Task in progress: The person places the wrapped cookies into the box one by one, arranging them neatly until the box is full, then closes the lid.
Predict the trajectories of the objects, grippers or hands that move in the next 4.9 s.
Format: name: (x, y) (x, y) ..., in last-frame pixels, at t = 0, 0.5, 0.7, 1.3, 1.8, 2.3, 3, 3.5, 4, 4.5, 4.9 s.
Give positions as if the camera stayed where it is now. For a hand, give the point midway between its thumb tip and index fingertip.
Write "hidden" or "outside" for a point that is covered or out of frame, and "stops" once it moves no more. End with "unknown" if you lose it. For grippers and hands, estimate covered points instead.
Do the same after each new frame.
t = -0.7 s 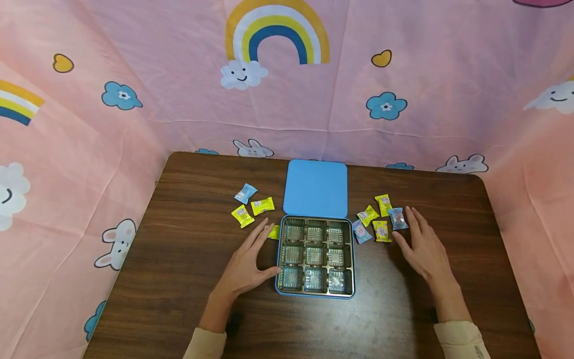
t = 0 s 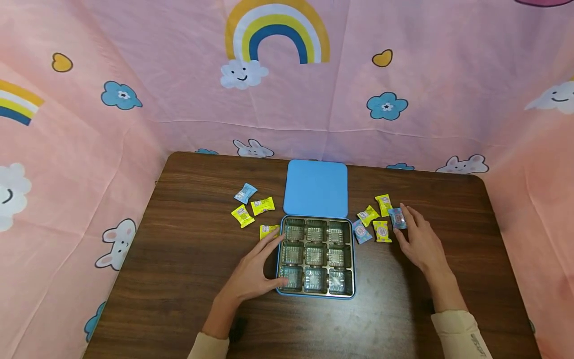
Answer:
blue wrapped cookie: (397, 218) (397, 218) (397, 218) (397, 219) (398, 219) (397, 220) (394, 217) (379, 217) (375, 216) (356, 221) (354, 221)
right hand: (388, 217) (385, 222) (385, 222) (386, 223) (386, 222) (384, 221) (382, 217) (367, 217) (363, 217) (345, 222) (342, 222)

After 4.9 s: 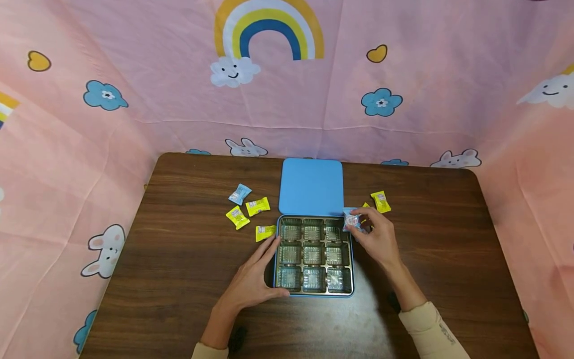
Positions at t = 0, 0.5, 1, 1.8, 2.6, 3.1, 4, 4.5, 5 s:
blue wrapped cookie: (352, 219) (341, 222) (339, 225) (335, 231) stops
right hand: (339, 220) (330, 222) (328, 226) (328, 223) (339, 222) (347, 221) (352, 224) (349, 227) (347, 227)

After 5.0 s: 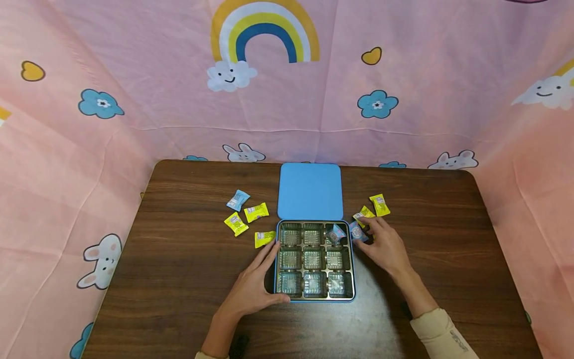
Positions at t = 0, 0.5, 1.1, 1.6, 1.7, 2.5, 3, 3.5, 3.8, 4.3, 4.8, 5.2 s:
blue wrapped cookie: (358, 232) (358, 232) (358, 231) (359, 230) (359, 229) (363, 224) (361, 224) (354, 230) (349, 234) (338, 242) (327, 249) (321, 255)
right hand: (347, 230) (346, 231) (346, 231) (351, 229) (351, 228) (356, 225) (352, 225) (344, 229) (339, 233) (328, 240) (317, 247) (311, 251)

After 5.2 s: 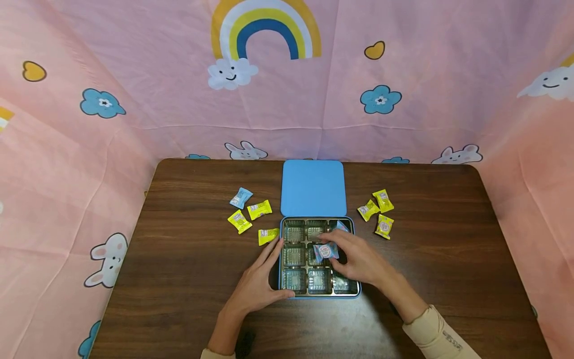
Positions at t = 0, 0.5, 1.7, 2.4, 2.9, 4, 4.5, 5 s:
left hand: (280, 264) (280, 264) (278, 263) (266, 256) (259, 246) (241, 215) (238, 206) (237, 191)
right hand: (315, 248) (313, 250) (325, 245) (337, 244) stops

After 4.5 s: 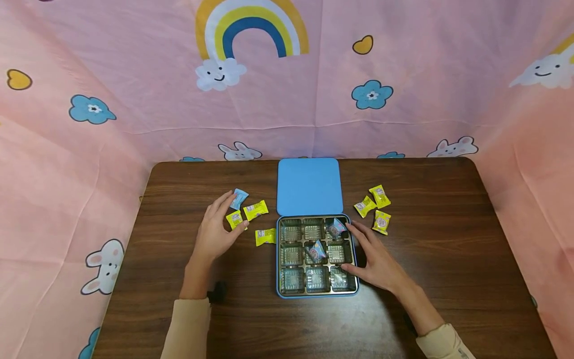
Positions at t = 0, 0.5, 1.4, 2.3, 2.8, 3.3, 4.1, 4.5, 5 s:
blue wrapped cookie: (238, 198) (238, 198) (237, 199) (239, 202) (243, 200) (246, 207) (263, 217) (270, 225) (279, 238)
left hand: (233, 208) (232, 192) (232, 195) (232, 198) (236, 198) (238, 206) (255, 216) (263, 224) (273, 239)

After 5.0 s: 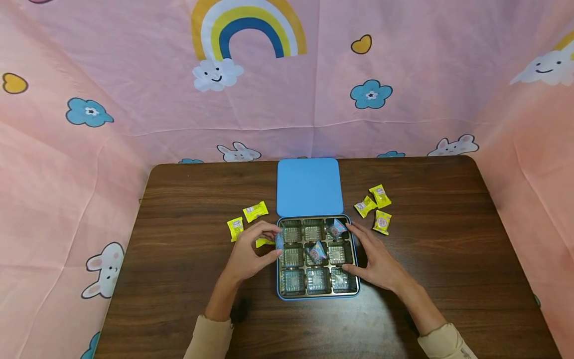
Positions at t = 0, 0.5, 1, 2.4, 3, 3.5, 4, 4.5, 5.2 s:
blue wrapped cookie: (279, 240) (289, 257) (293, 270) (294, 284) stops
left hand: (272, 241) (282, 256) (288, 271) (282, 259) (271, 245) (249, 230) (240, 226) (235, 227) (232, 228)

